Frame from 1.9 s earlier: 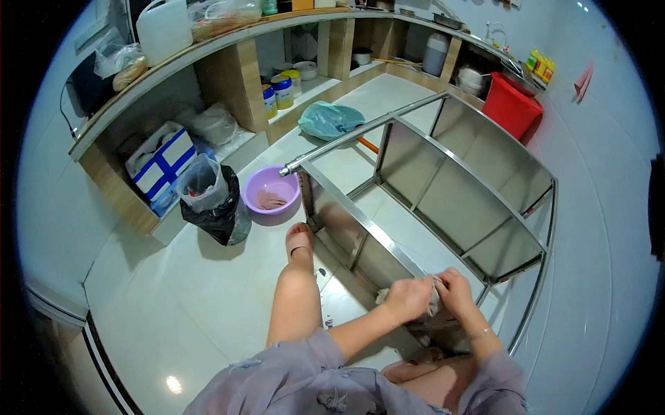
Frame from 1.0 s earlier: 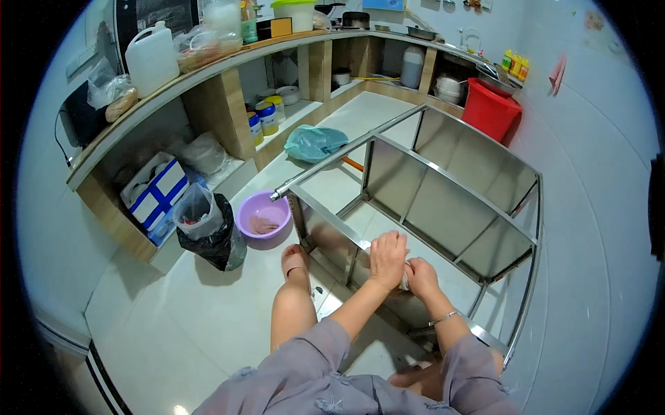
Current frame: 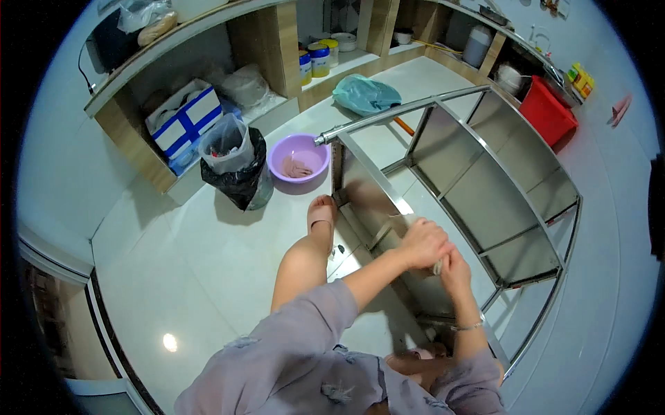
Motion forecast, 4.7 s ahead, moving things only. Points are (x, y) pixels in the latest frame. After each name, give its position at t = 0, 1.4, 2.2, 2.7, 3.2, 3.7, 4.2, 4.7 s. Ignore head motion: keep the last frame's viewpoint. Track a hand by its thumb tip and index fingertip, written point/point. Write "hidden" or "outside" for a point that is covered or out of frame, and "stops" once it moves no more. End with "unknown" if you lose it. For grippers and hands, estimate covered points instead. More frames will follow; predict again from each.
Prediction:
beige cleaning cloth: (430, 261) (439, 265) (412, 234) (414, 243) (413, 237) (415, 228) (406, 236) (410, 242)
left hand: (451, 245)/(441, 244) (453, 266)/(448, 265) (444, 253)/(438, 236) (434, 241)/(430, 237) (441, 240)/(435, 242) (437, 235)/(443, 236) (429, 247)/(435, 243) (435, 245)/(434, 240)
right hand: (444, 252)/(445, 249) (459, 281)/(460, 280) (448, 255)/(446, 255) (446, 250)/(445, 252) (431, 258)/(432, 264) (437, 249)/(435, 251) (438, 242)/(436, 250) (445, 242)/(443, 249)

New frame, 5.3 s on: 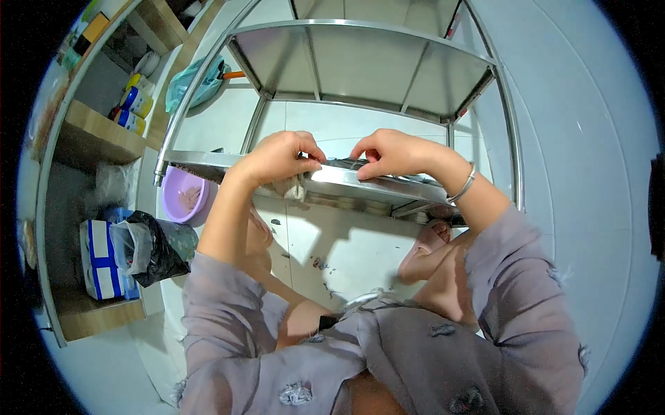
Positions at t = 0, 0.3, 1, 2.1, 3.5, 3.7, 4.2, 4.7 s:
beige cleaning cloth: (291, 188) (302, 193) (328, 194) (336, 195) (354, 198) (365, 198) (370, 196) (373, 197)
crumpled scrap of peeled film: hidden hidden hidden (380, 139) (389, 151) (387, 142) (391, 159) (400, 169)
left hand: (315, 169)/(322, 160) (331, 176)/(335, 167) (360, 172)/(356, 163) (361, 175)/(363, 169) (377, 178)/(382, 174) (378, 171)/(381, 167) (388, 163)/(383, 161) (395, 170)/(395, 166)
right hand: (363, 177)/(361, 163) (355, 170)/(357, 166) (369, 159)/(373, 157) (388, 149)/(391, 149) (395, 151)/(395, 151) (397, 154)/(397, 153) (394, 177)/(390, 173) (416, 158)/(417, 160)

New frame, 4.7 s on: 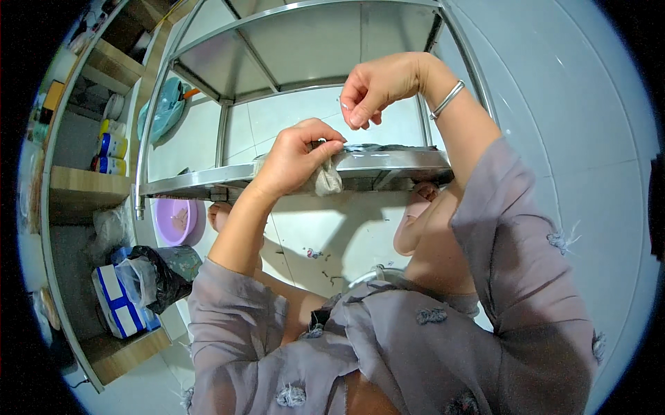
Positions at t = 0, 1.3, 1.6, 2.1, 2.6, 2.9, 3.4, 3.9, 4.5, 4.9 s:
beige cleaning cloth: (323, 179) (325, 176) (323, 178) (325, 177) (322, 174) (322, 174) (321, 173) (319, 172) (337, 176) (337, 176)
crumpled scrap of peeled film: (344, 143) (342, 137) (340, 139) (343, 137) (338, 130) (336, 130) (334, 130) (335, 130) (355, 127) (349, 120)
left hand: (338, 146)/(339, 142) (337, 135)/(336, 135) (336, 137)/(335, 137) (339, 137)/(337, 139) (335, 129)/(334, 132) (333, 128)/(331, 130) (331, 129)/(329, 132) (332, 131)/(328, 133) (344, 126)/(346, 130) (349, 125)/(347, 120)
right hand: (353, 127)/(358, 129) (369, 139)/(366, 140) (363, 152)/(366, 146) (367, 151)/(370, 148) (370, 157)/(365, 151) (370, 153)/(365, 147) (376, 153)/(367, 147) (375, 151)/(370, 145) (364, 134)/(352, 126) (352, 116)/(346, 111)

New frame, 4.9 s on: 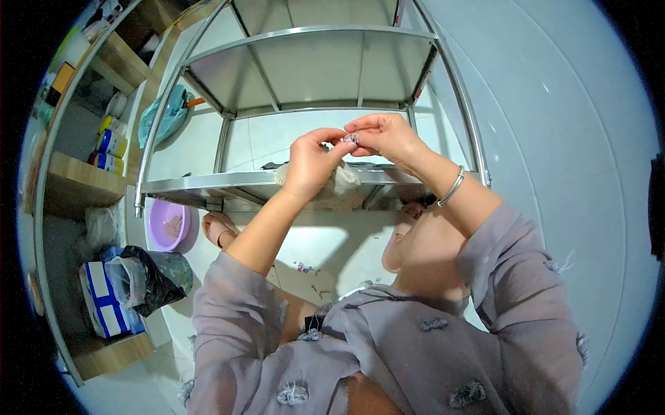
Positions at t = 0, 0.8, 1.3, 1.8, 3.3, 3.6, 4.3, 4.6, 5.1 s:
beige cleaning cloth: (338, 185) (338, 185) (313, 163) (334, 152) (372, 169) (419, 159) (411, 159) (412, 159) (384, 168)
crumpled scrap of peeled film: (349, 139) (290, 124) (102, 218) hidden hidden hidden hidden hidden hidden
left hand: (349, 143)/(347, 139) (288, 122)/(293, 121) (103, 219)/(102, 217) (125, 280)/(127, 282) (285, 176)/(287, 173) (340, 167)/(341, 165) (353, 177)/(351, 174) (352, 174)/(350, 171) (298, 153)/(301, 153)
right hand: (352, 135)/(346, 131) (318, 141)/(319, 119) (336, 157)/(332, 140) (352, 145)/(352, 130) (371, 180)/(373, 168) (415, 167)/(420, 160) (408, 167)/(412, 159) (411, 165)/(414, 158) (392, 186)/(382, 172)

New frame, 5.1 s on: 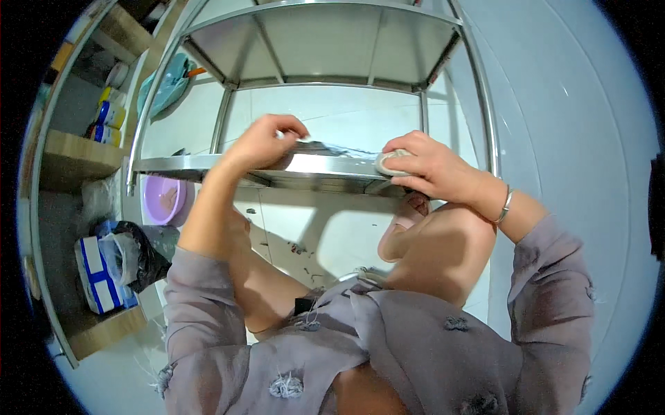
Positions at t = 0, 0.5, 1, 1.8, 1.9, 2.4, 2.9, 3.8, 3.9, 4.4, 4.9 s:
beige cleaning cloth: (392, 163) (338, 142) (319, 147) (320, 146) (322, 147) (320, 149) (320, 145) (321, 146) (320, 146) (288, 140) (327, 123)
left hand: (299, 136)/(302, 135) (268, 154)/(274, 149) (287, 156)/(283, 151) (263, 144)/(259, 147) (257, 140)/(256, 145) (270, 155)/(269, 147) (266, 149)/(260, 148) (261, 143)/(254, 144) (263, 139)/(256, 142) (263, 135)/(257, 138) (266, 145)/(258, 153)
right hand: (398, 182)/(389, 166) (312, 129)/(328, 127) (305, 148)/(310, 148) (302, 146)/(307, 148) (304, 144)/(310, 146) (304, 144)/(311, 147) (302, 144)/(309, 146) (304, 144)/(311, 147) (303, 143)/(310, 147) (282, 153)/(276, 144) (277, 133)/(278, 135)

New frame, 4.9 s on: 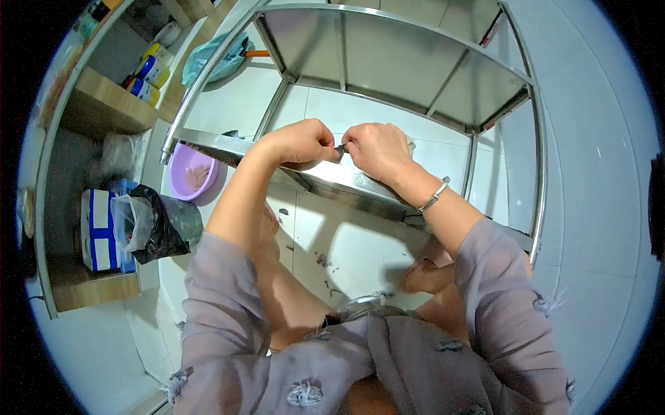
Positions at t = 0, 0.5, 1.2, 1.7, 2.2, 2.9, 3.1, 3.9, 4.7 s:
beige cleaning cloth: (405, 150) hidden hidden hidden (356, 159) hidden hidden hidden hidden
left hand: (337, 155)/(325, 159) (325, 152)/(326, 153) (339, 152)/(330, 155) (328, 141)/(328, 142) (314, 146)/(309, 145) (314, 151)/(306, 155) (317, 148)/(305, 151) (295, 146)/(290, 149) (298, 137)/(291, 146)
right hand: (352, 146)/(351, 147) (325, 164)/(331, 163) (343, 165)/(346, 161) (334, 151)/(342, 149) (337, 141)/(338, 139) (323, 149)/(324, 152) (322, 143)/(326, 145) (310, 147)/(321, 145) (301, 148)/(307, 147)

